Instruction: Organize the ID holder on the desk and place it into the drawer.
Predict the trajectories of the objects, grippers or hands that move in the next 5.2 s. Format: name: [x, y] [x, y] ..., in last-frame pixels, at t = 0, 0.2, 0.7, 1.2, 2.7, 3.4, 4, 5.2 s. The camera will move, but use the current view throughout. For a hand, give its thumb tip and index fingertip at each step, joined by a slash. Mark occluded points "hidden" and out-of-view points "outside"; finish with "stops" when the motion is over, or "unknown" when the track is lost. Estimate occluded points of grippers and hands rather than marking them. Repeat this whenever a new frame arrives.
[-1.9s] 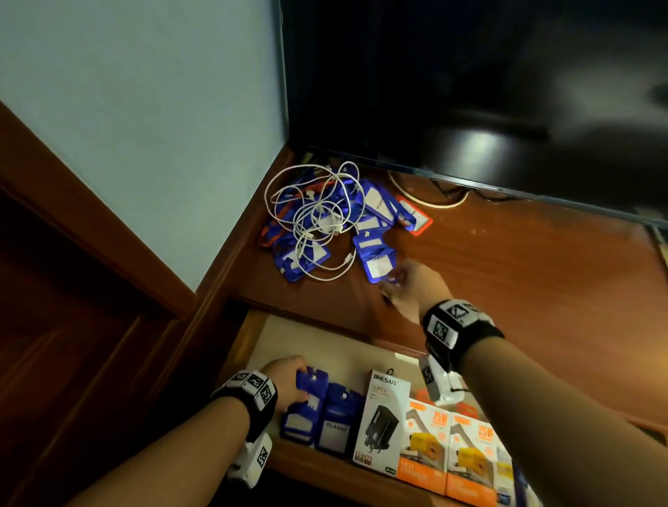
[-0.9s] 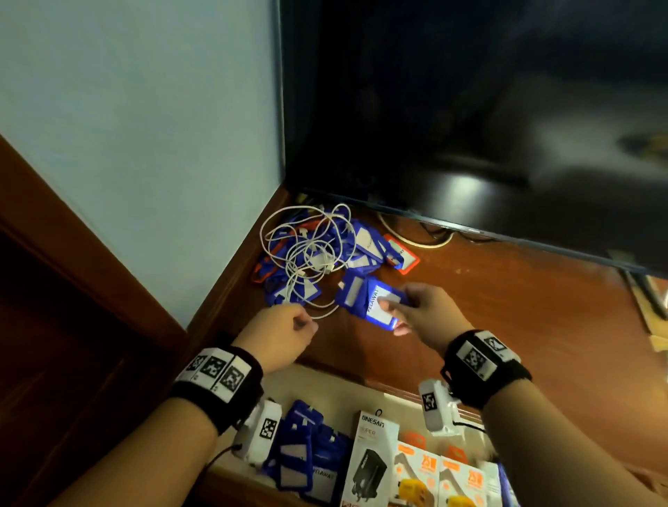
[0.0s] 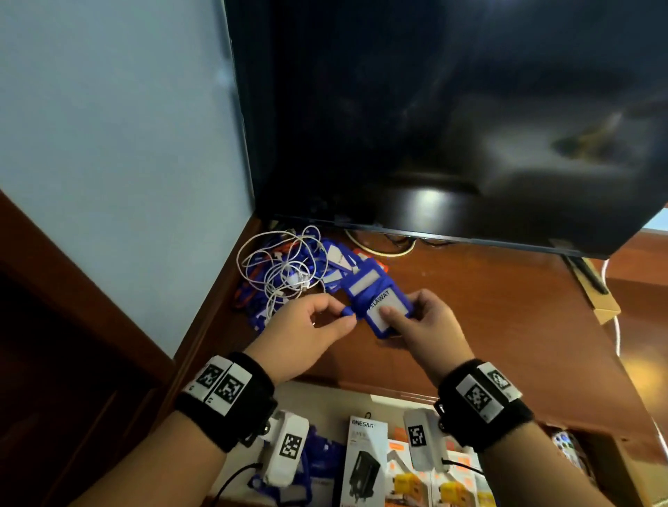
blue ID holder with lanyard: [377, 298] [345, 343] [318, 417] [322, 468] stops
blue ID holder with lanyard: [355, 261] [355, 261] [355, 261] [355, 261] [353, 261] [453, 228] [469, 212] [395, 256]
left hand: [351, 319]/[347, 319] [331, 335]/[335, 333] [316, 412]/[310, 386] [327, 462]/[322, 439] [309, 320]/[301, 319] [398, 272]/[388, 249] [413, 226]/[411, 234] [383, 202]/[375, 211]
right hand: [382, 309]/[398, 311] [345, 357]/[365, 348] [318, 428]/[337, 420] [375, 375]/[379, 366] [358, 264]/[364, 267] [466, 231]/[449, 219] [474, 235]/[478, 201] [416, 263]/[425, 248]

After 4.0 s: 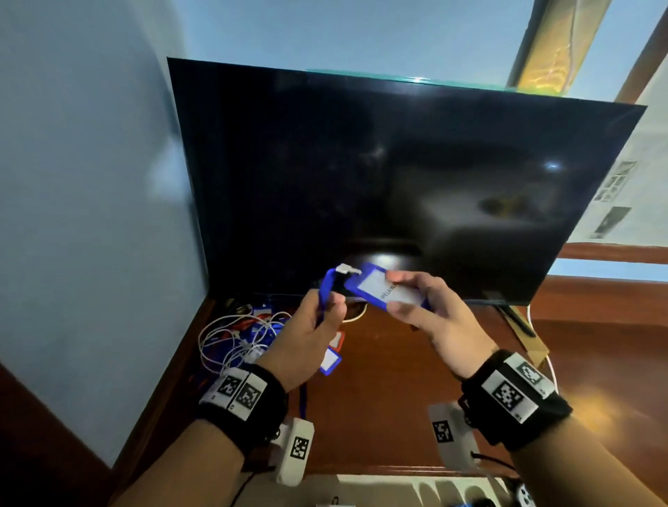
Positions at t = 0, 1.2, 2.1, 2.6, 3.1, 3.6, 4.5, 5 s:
blue ID holder with lanyard: [384, 289] [323, 337] [315, 405] [347, 340] [273, 468] [279, 454] outside outside
left hand: [343, 303]/[344, 310] [317, 285]/[311, 293] [311, 309]/[298, 320] [338, 384]/[326, 399] [281, 424]/[273, 408] [258, 457]/[269, 437] outside outside
right hand: [389, 308]/[392, 279] [342, 339]/[347, 325] [338, 399]/[340, 382] [362, 339]/[375, 336] [296, 456]/[303, 442] [300, 459]/[315, 452] [322, 404]/[329, 400] [320, 365]/[338, 347]

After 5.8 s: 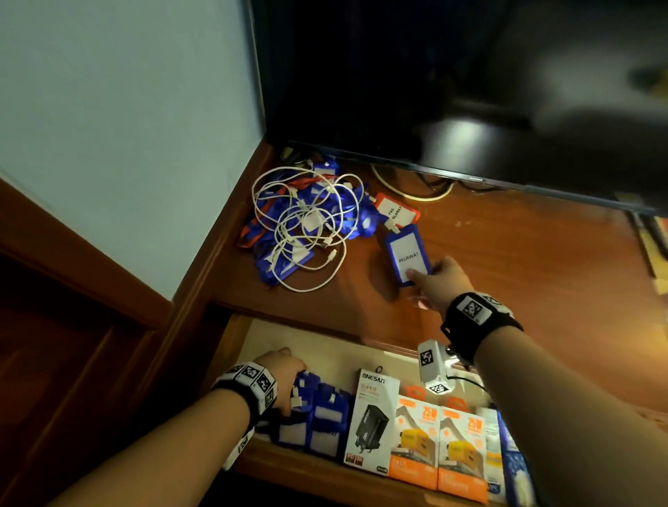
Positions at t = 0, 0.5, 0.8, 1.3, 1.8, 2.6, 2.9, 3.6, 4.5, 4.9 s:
blue ID holder with lanyard: [408, 256] [454, 251] [483, 225] [567, 158] outside outside [561, 240] [552, 196] [369, 328] [365, 334]
left hand: [289, 417]/[301, 377] [291, 378]/[298, 358] [386, 262]/[375, 280] [458, 110]/[477, 121] [529, 227]/[506, 258] [467, 218]/[425, 255] [543, 278]/[482, 291] [455, 278]/[445, 315] [363, 300]/[372, 296] [321, 337]/[351, 310]
right hand: [408, 272]/[427, 270] [450, 273]/[476, 271] [475, 254]/[497, 240] [571, 211]/[590, 183] outside [665, 195]/outside [533, 256]/[542, 248] [537, 233]/[552, 234] [386, 351]/[391, 334] [366, 355]/[375, 348]

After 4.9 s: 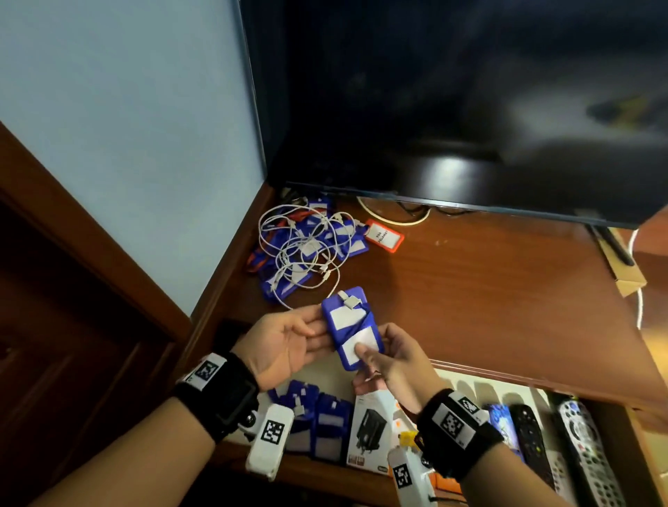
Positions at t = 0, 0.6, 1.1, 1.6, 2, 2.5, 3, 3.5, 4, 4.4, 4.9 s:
blue ID holder with lanyard: [353, 328] [304, 375] [316, 357] [318, 345] [323, 351] [327, 356] [318, 361] [313, 364] stops
orange ID holder with red lanyard: [383, 236] [383, 236] [383, 236] [378, 231] [385, 250] [401, 276] [412, 294] [435, 213] [469, 106] [604, 52] [470, 118]
left hand: [317, 332]/[342, 311] [303, 367]/[301, 360] [313, 354]/[310, 350] [309, 352]/[310, 355] [314, 352]/[313, 356] [330, 367]/[330, 353] [315, 368]/[314, 352] [321, 362]/[307, 362] [388, 139]/[379, 135] [464, 86]/[456, 98] [426, 83]/[404, 108]
right hand: [355, 348]/[364, 344] [369, 366]/[370, 351] [381, 307]/[379, 295] [383, 257]/[383, 232] [388, 264]/[393, 256] [405, 295]/[415, 289] [420, 312]/[430, 309] [440, 225]/[445, 224] [481, 125]/[486, 119] [593, 90]/[588, 92] [503, 145]/[491, 146]

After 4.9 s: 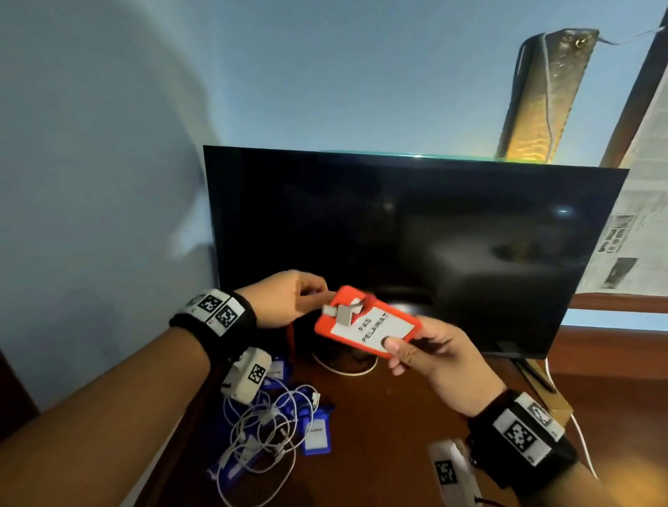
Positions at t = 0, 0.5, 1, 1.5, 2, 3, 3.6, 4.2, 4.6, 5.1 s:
orange ID holder with red lanyard: [367, 323] [357, 371] [342, 349] [315, 451] outside outside outside outside stops
left hand: [339, 296]/[329, 308] [339, 352]/[316, 377] [317, 381]/[309, 406] [319, 408]/[297, 412] outside/[297, 493] outside outside outside outside outside
right hand: [389, 343]/[384, 341] [367, 377]/[371, 385] [360, 366]/[357, 366] [333, 451]/[335, 454] outside outside outside [339, 505]/[340, 500] [329, 463]/[335, 451] [310, 444]/[334, 436]

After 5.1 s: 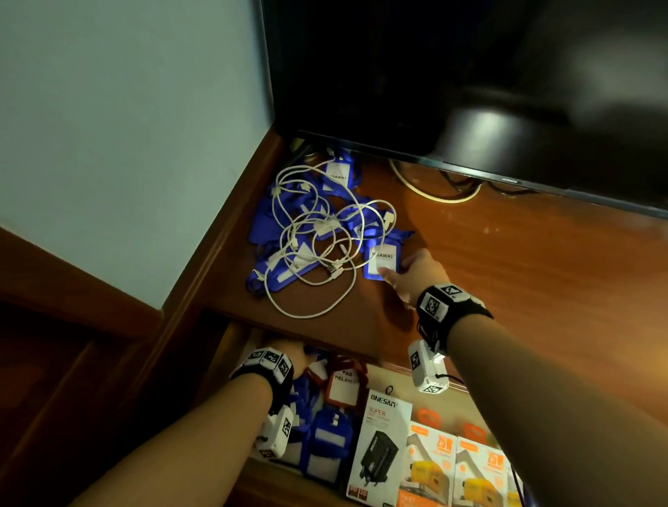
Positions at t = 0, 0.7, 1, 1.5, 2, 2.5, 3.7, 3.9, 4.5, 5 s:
blue ID holder with lanyard: [382, 259] [394, 269] [395, 276] [448, 313] [433, 334] outside [360, 450] [420, 332] [374, 367] [312, 407]
left hand: [316, 352]/[309, 341] [293, 361]/[292, 352] [281, 376]/[274, 382] [279, 375]/[281, 380] [373, 213]/[412, 206] [465, 389]/[454, 417] [401, 294]/[369, 303] [367, 329]/[358, 343] [363, 340]/[334, 358] [321, 391]/[300, 374]
right hand: [375, 269]/[404, 266] [389, 275]/[426, 264] [377, 288]/[418, 286] [438, 327]/[459, 322] [445, 366]/[452, 335] [608, 269]/[633, 287] [384, 431]/[385, 455] [448, 362]/[454, 355] [371, 380]/[379, 377] [357, 412]/[369, 409]

